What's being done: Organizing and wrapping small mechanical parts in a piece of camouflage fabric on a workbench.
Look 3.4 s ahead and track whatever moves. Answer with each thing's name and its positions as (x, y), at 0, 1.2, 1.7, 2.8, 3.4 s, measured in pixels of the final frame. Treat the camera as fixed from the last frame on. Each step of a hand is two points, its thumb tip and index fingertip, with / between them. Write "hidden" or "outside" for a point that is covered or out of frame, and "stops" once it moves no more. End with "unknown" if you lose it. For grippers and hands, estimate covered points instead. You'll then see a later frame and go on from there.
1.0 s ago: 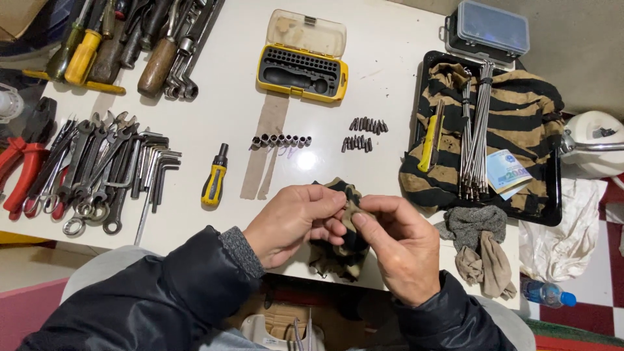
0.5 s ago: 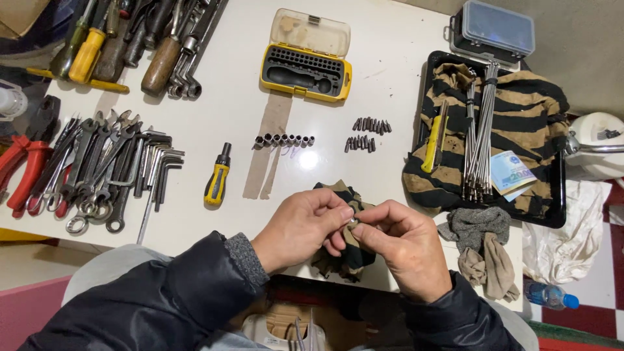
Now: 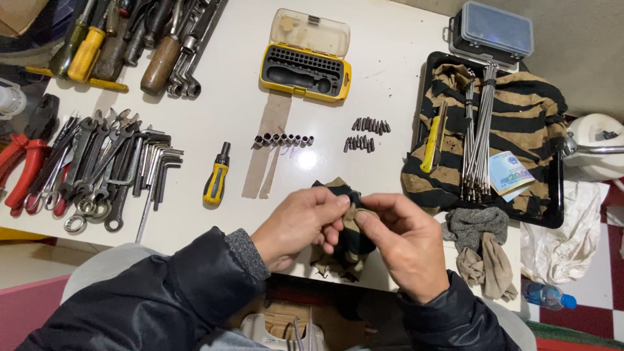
left hand: (349, 200)/(341, 216) (351, 211)/(349, 219) (352, 215)/(348, 226) (345, 196)/(331, 223) (349, 207)/(336, 230)
right hand: (359, 219)/(360, 203) (362, 225)/(364, 221) (355, 233)/(361, 232) (368, 216)/(364, 199) (356, 218)/(357, 215)

